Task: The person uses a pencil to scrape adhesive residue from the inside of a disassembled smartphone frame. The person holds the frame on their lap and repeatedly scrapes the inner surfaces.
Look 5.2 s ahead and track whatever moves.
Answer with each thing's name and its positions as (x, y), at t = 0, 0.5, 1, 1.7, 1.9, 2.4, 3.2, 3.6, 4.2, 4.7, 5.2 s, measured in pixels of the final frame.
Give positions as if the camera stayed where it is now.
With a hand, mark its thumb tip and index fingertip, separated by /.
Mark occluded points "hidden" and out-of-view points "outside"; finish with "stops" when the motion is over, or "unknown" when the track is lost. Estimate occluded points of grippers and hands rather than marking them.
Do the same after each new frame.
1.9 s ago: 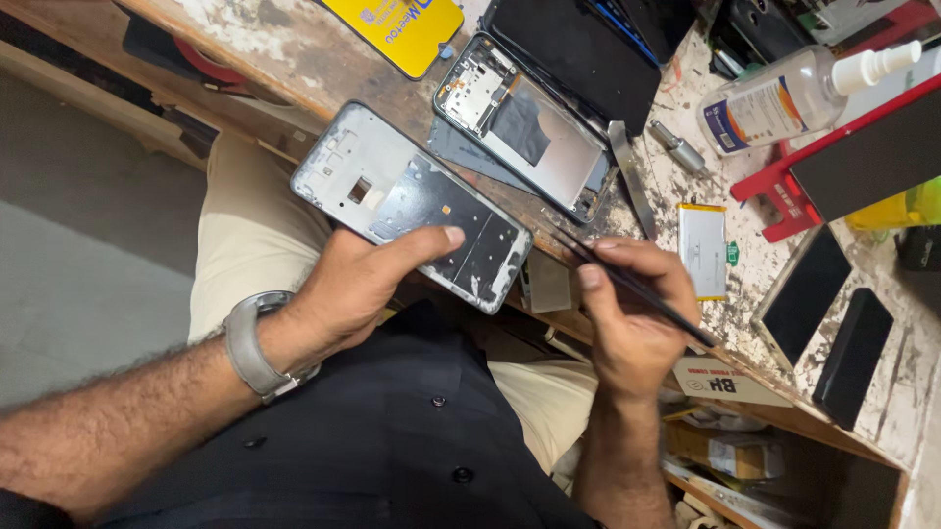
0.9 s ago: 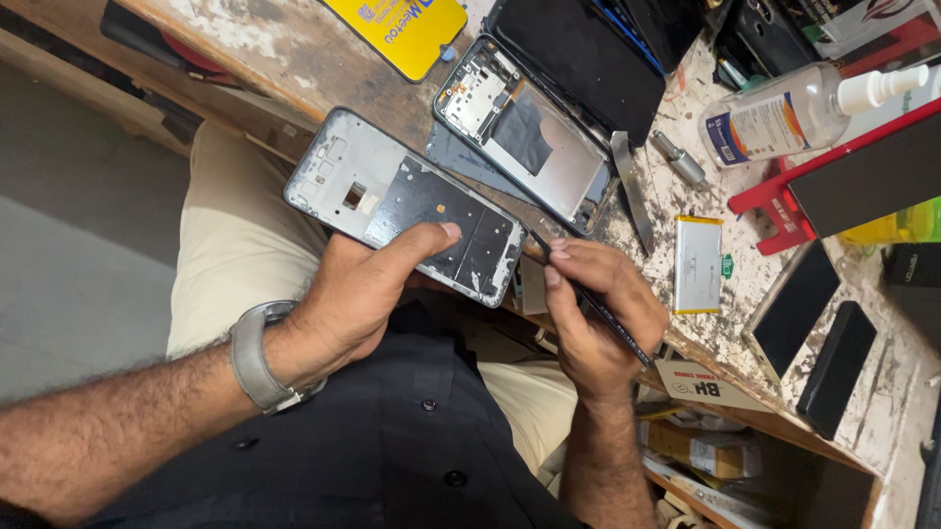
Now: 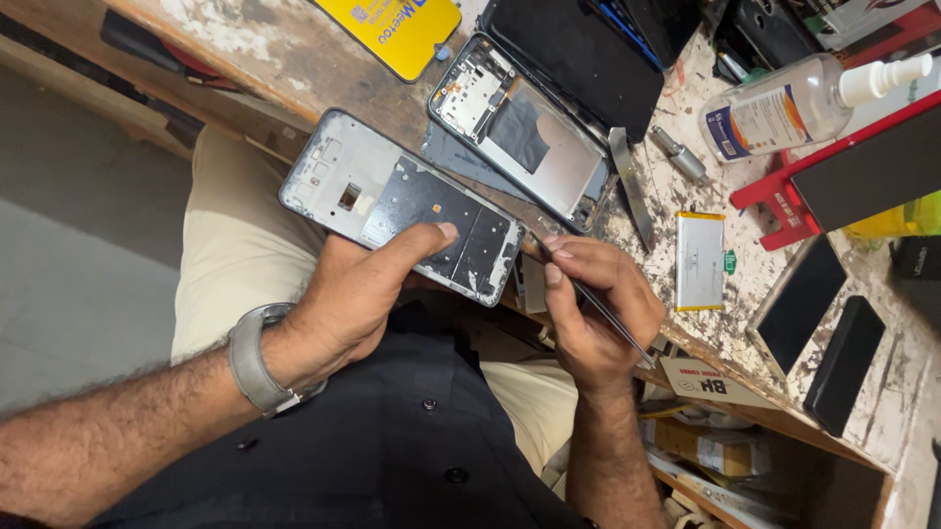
gray and black smartphone frame: (400, 206) (402, 204) (404, 201) (406, 217) (415, 231) (418, 226) (424, 220) (417, 219) (417, 224) (436, 246) (439, 244)
black tweezers: (590, 298) (592, 280) (622, 281) (570, 238) (563, 257) (553, 256) (620, 292) (584, 304) (560, 234) (579, 233) (587, 239)
left hand: (440, 233)/(441, 201) (445, 233)/(449, 208) (442, 232)/(441, 199) (453, 256)/(460, 230) (456, 275)/(460, 246) (465, 274)/(471, 248) (458, 251)/(465, 219) (452, 245)/(460, 215) (454, 254)/(460, 221) (478, 294)/(480, 255) (481, 295)/(483, 264)
right hand: (551, 260)/(561, 257) (551, 252)/(557, 247) (576, 248)/(584, 242) (525, 241)/(544, 232) (542, 286)/(539, 256) (545, 287)/(548, 268) (624, 276)/(628, 222) (531, 266)/(547, 249) (527, 200)/(514, 189) (522, 234)/(538, 216) (520, 232)/(552, 225)

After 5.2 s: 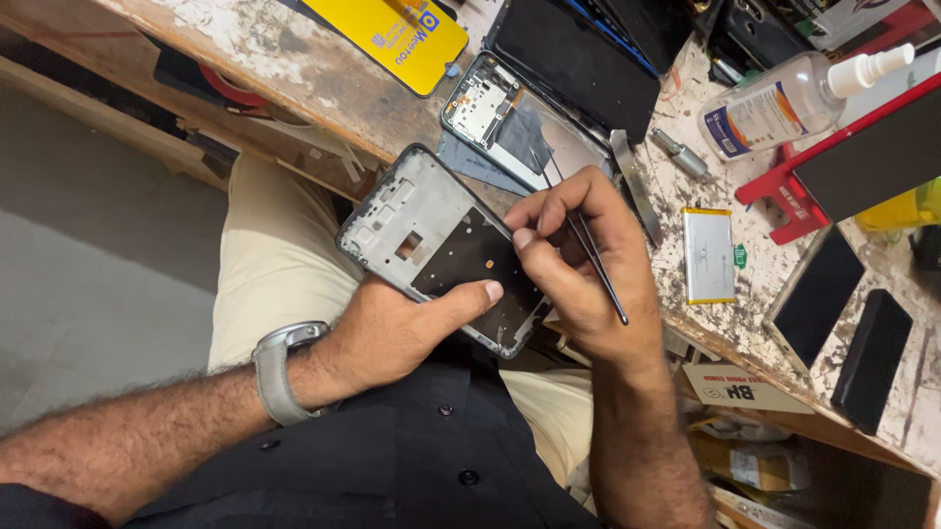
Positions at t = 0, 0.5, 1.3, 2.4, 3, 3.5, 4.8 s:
gray and black smartphone frame: (447, 251) (437, 246) (432, 240) (412, 219) stops
black tweezers: (581, 238) (601, 248) (606, 244) (585, 282) (582, 277) (570, 275) (544, 271)
left hand: (487, 296)/(489, 268) (480, 286)/(487, 260) (470, 275)/(475, 246) (449, 243)/(452, 217) stops
right hand: (519, 235)/(548, 227) (543, 252)/(568, 237) (581, 227)/(571, 228) (542, 259)/(538, 243) (537, 249)/(533, 239) (528, 247)/(524, 235) (501, 235)/(492, 217)

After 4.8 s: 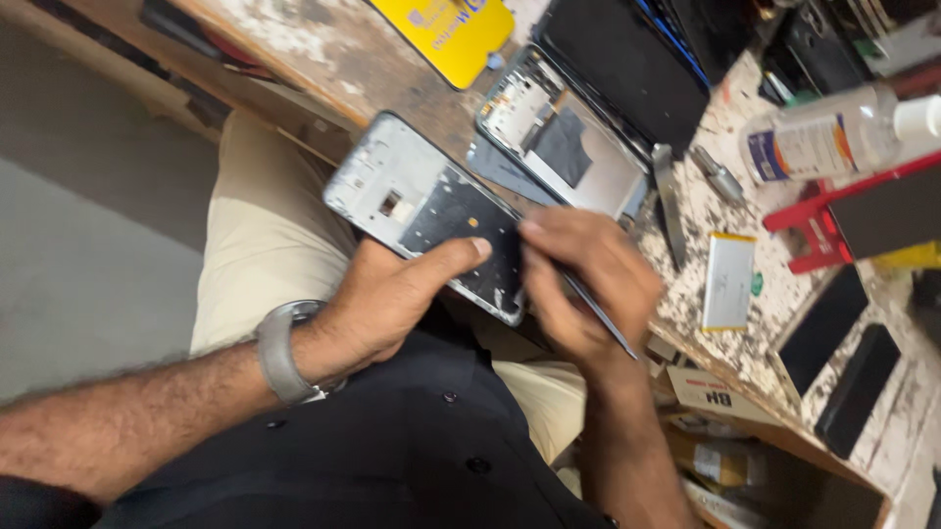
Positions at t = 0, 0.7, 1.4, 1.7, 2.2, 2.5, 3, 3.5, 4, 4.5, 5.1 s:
gray and black smartphone frame: (435, 217) (446, 214) (453, 283) (523, 243) (512, 264) (512, 264) (511, 268) (516, 261) (514, 256) (519, 255) (517, 263)
black tweezers: (582, 294) (584, 235) (625, 317) (727, 305) (663, 283) (663, 281) (662, 278) (661, 286) (635, 298) (709, 345) (688, 311)
left hand: (477, 251)/(483, 219) (489, 256)/(493, 231) (489, 320)/(494, 281) (546, 302)/(550, 266) (545, 326)/(555, 268) (544, 323)/(552, 259) (545, 327)/(558, 263) (549, 331)/(557, 268) (544, 321)/(552, 278) (547, 317)/(553, 268) (547, 330)/(558, 281)
right hand: (538, 247)/(534, 228) (540, 218)/(556, 208) (611, 301)/(625, 296) (676, 273)/(711, 283) (594, 261)/(638, 267) (593, 255)/(636, 264) (598, 262)/(637, 270) (615, 258)/(641, 281) (604, 265)/(621, 289) (687, 272)/(717, 300) (624, 290)/(668, 289)

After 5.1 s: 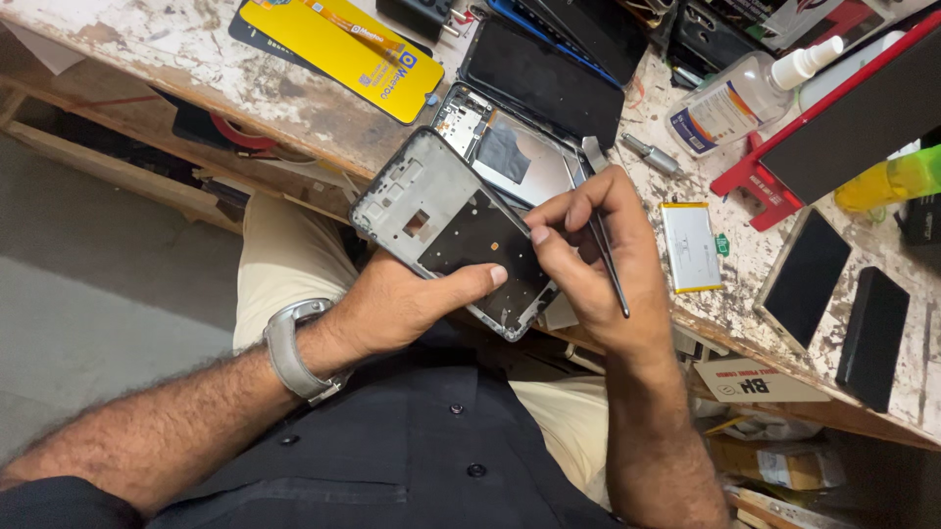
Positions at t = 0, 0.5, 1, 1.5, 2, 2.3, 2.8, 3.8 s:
gray and black smartphone frame: (456, 234) (455, 235) (456, 242) (450, 237) (450, 235) (461, 249) (456, 197) (443, 200)
black tweezers: (597, 235) (589, 229) (585, 229) (587, 237) (568, 219) (549, 241) (657, 260) (606, 236)
left hand: (491, 280)/(496, 244) (489, 281)/(493, 239) (489, 285)/(496, 242) (488, 281)/(492, 238) (490, 282)/(495, 226) (490, 293)/(498, 234) (486, 245)/(490, 213) (488, 244)/(490, 220)
right hand: (543, 232)/(576, 222) (528, 222)/(570, 215) (520, 220)/(563, 219) (526, 242)/(563, 226) (513, 216)/(543, 217) (522, 261)/(528, 242) (653, 216)/(662, 210) (554, 218)/(588, 220)

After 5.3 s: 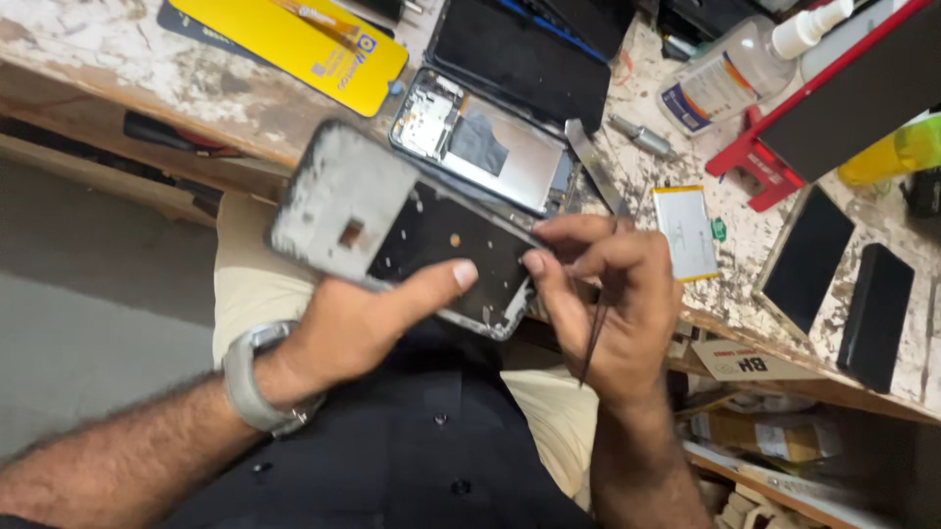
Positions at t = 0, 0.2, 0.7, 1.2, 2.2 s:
gray and black smartphone frame: (409, 232) (409, 219) (424, 217) (418, 218) (450, 281)
black tweezers: (606, 294) (614, 256) (550, 256) (689, 211) (669, 187)
left hand: (462, 275)/(473, 247) (457, 271)/(465, 241) (474, 270)/(473, 236) (461, 263)/(461, 228) (431, 202)/(516, 278)
right hand: (542, 259)/(596, 256) (552, 245)/(587, 252) (542, 268)/(547, 258) (686, 191)/(697, 178) (528, 214)/(515, 188)

